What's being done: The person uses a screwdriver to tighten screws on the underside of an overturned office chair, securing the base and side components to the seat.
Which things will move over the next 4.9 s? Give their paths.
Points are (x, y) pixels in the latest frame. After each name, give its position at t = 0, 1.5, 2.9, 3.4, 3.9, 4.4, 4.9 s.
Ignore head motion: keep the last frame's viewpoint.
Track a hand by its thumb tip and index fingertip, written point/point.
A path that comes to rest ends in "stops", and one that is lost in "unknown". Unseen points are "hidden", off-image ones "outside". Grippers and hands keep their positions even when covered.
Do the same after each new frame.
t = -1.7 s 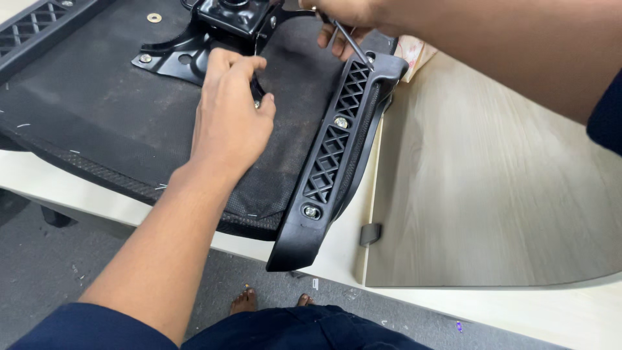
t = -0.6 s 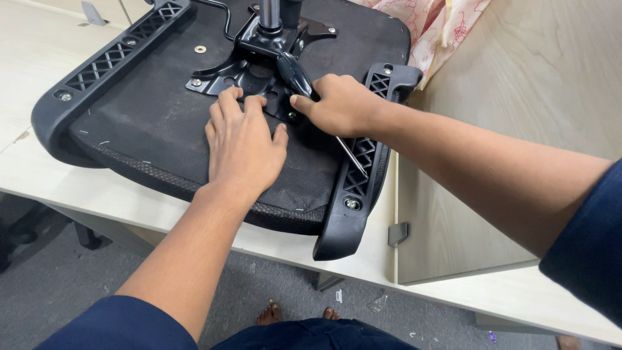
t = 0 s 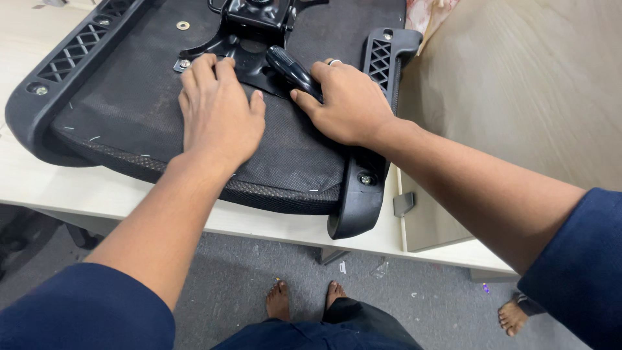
black-handled screwdriver: (313, 89) (312, 83) outside outside outside outside outside
left hand: (262, 97)/(229, 63) (189, 76)/(173, 48) (165, 8)/(175, 25) outside outside outside outside
right hand: (295, 94)/(318, 92) (293, 89)/(316, 91) outside outside outside outside outside

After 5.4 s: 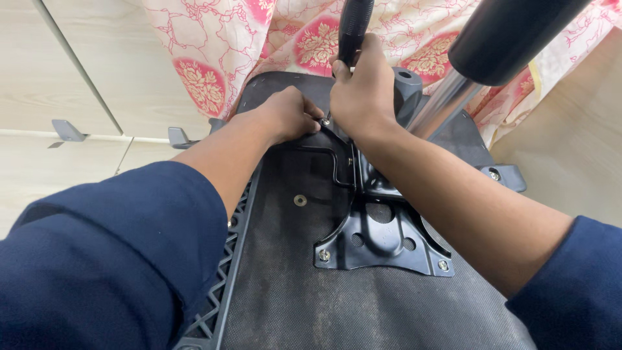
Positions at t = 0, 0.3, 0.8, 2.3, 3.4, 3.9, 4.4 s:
left hand: (316, 129)/(319, 117) (322, 123)/(314, 120) (323, 120)/(319, 113) (325, 116)/(319, 115) (312, 117)/(314, 113) (320, 120)/(319, 114) (321, 120)/(319, 115)

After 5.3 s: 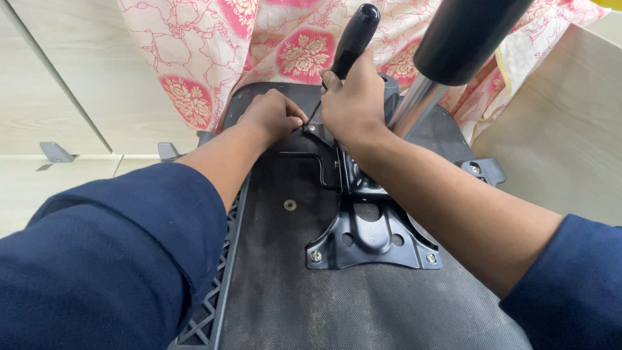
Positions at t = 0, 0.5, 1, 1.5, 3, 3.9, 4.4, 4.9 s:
black-handled screwdriver: (340, 68) (338, 65) (338, 65) (330, 66) (325, 57) (317, 61) (322, 63) (314, 58)
left hand: (297, 124)/(301, 121) (296, 124)/(299, 122) (296, 125)/(300, 122) (305, 130)/(305, 123) (313, 118)/(297, 109) (313, 114)/(305, 102) (315, 116)/(305, 99) (318, 125)/(307, 100)
right hand: (325, 77)/(338, 65) (324, 77)/(339, 68) (323, 75)/(342, 69) (319, 77)/(340, 63) (314, 84)/(332, 51) (309, 75)/(334, 55) (307, 62)/(328, 41) (307, 59)/(311, 47)

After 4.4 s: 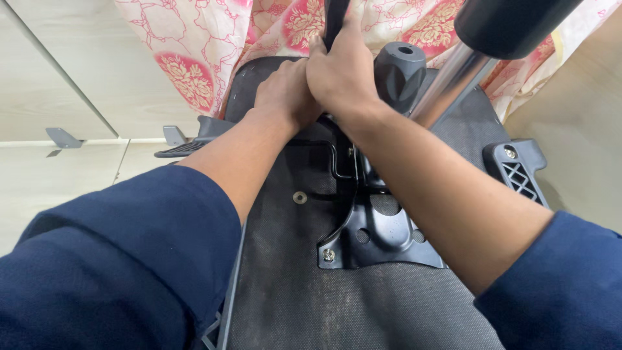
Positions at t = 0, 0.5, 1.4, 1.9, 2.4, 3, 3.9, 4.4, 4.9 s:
black-handled screwdriver: (331, 35) (321, 30) (325, 39) (330, 35) (331, 41) (337, 41) (322, 37) (312, 38) (317, 39)
right hand: (314, 35)/(339, 9) (313, 31)/(318, 16) (315, 43)/(323, 11) (317, 44)/(331, 9) (314, 46)/(340, 11) (320, 48)/(340, 16) (308, 40)/(324, 23) (301, 47)/(307, 32) (305, 43)/(312, 29)

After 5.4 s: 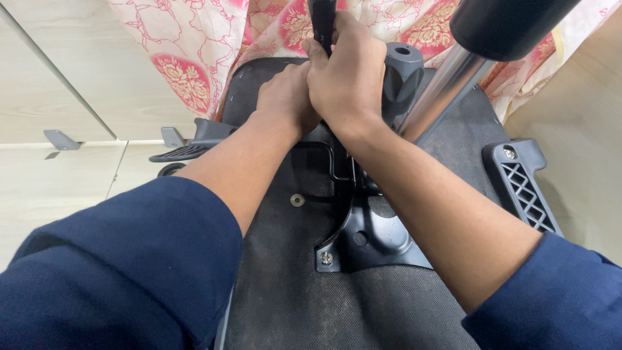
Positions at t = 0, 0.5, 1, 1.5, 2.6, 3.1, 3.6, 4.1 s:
black-handled screwdriver: (324, 41) (322, 39) (322, 38) (316, 43) (330, 36) (342, 37) (338, 40) (337, 45)
left hand: (324, 92)/(318, 80) (325, 95)/(312, 68) (316, 93)/(313, 84) (324, 98)/(309, 82) (322, 100)/(312, 84) (317, 109)/(314, 105) (306, 115)/(303, 120) (307, 120)/(287, 129)
right hand: (308, 43)/(323, 32) (310, 45)/(316, 27) (307, 45)/(320, 30) (304, 53)/(312, 36) (315, 47)/(311, 21) (325, 45)/(348, 28) (316, 53)/(341, 36) (313, 57)/(332, 44)

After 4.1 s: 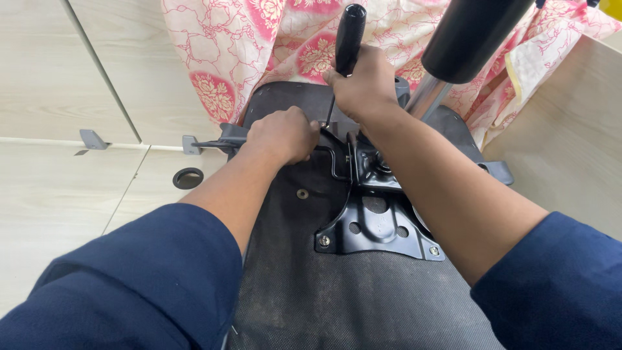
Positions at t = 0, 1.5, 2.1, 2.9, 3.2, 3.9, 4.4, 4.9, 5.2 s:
black-handled screwdriver: (344, 66) (344, 62) (338, 63) (335, 61) (335, 63) (323, 62) stops
left hand: (315, 124)/(298, 133) (314, 127)/(319, 122) (312, 126)/(319, 123) (314, 125)/(321, 122) (315, 125)/(321, 121) (312, 120)/(318, 118) (315, 122)/(319, 121) (316, 120)/(317, 119) (318, 122)/(314, 117)
right hand: (325, 74)/(340, 66) (330, 71)/(336, 62) (328, 70)/(340, 56) (325, 70)/(341, 53) (324, 68)/(342, 50) (313, 71)/(318, 54) (319, 66)/(331, 59) stops

